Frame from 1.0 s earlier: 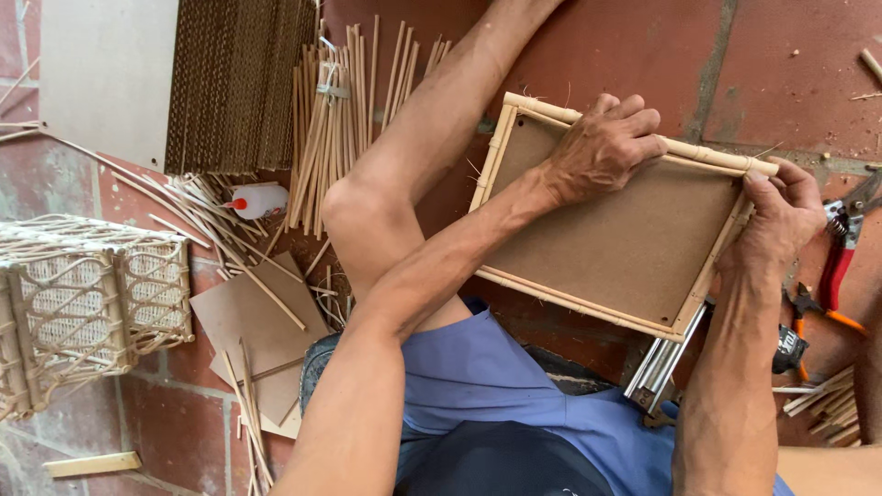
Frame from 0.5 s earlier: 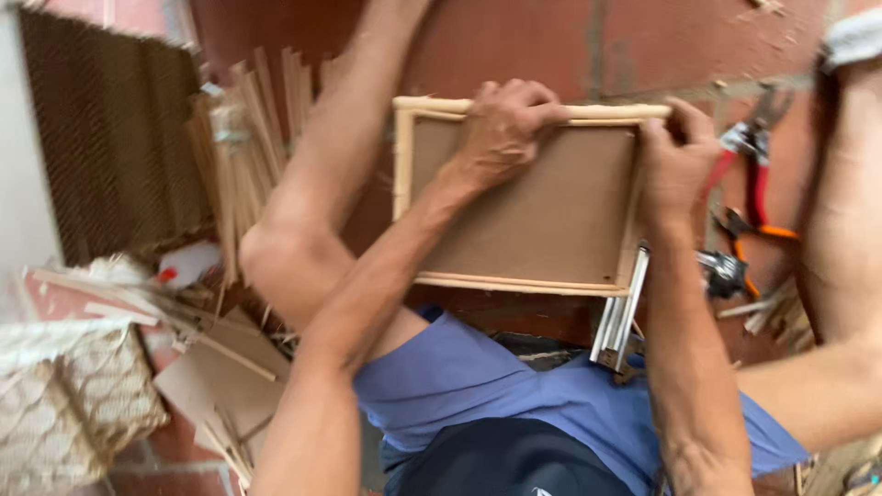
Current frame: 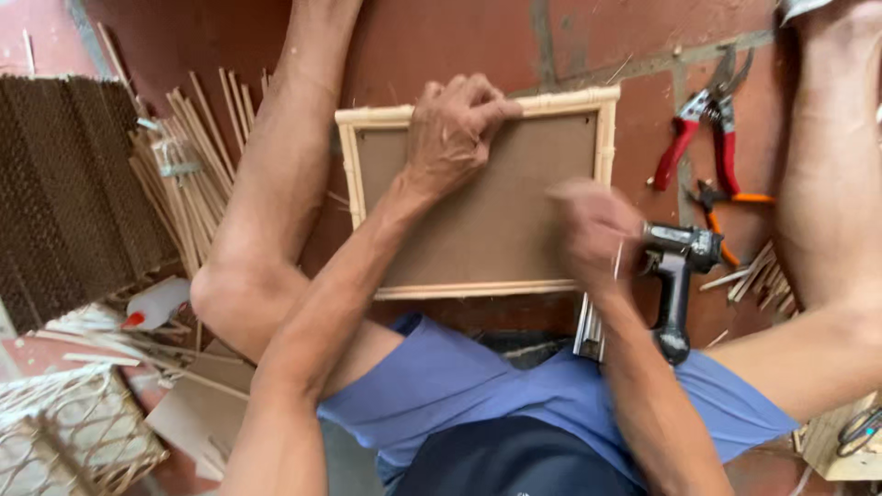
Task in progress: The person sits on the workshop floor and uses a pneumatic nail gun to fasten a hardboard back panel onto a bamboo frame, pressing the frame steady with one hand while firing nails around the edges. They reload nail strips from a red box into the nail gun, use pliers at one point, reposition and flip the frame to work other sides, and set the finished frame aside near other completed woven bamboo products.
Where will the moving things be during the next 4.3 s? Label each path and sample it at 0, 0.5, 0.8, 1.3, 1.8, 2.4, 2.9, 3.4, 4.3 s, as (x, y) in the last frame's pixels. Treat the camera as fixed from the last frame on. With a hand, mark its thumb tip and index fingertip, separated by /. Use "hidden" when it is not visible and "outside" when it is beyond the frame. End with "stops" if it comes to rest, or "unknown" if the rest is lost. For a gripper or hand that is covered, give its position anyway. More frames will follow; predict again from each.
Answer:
black pneumatic nail gun: (661, 276) (670, 276) (790, 235) (638, 177) (595, 187) (544, 204) (501, 203) (446, 217) (647, 295)
left hand: (499, 117)/(517, 113) (477, 132)/(518, 116) (478, 129)/(524, 113) (491, 125)/(524, 113) (491, 126)/(491, 119) (451, 106)/(427, 60) (381, 90)/(374, 55) (369, 134)/(375, 133) (329, 146)/(353, 131)
right hand: (576, 208)/(563, 193) (666, 266)/(660, 266) (745, 273)/(763, 255) (640, 204)/(623, 162) (604, 216)/(583, 180) (561, 231)/(537, 188) (530, 224)/(506, 191) (475, 235)/(452, 204) (647, 303)/(667, 266)

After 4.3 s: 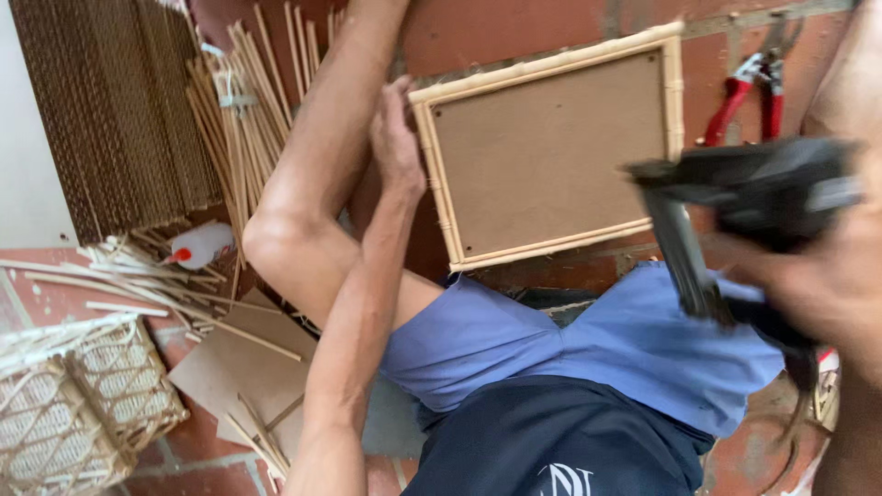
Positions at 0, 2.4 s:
bamboo-framed basket with hardboard panel: (549, 149) outside
black pneumatic nail gun: (737, 220) (676, 254)
left hand: (387, 96)/(409, 85) outside
right hand: (720, 242)/(740, 207) outside

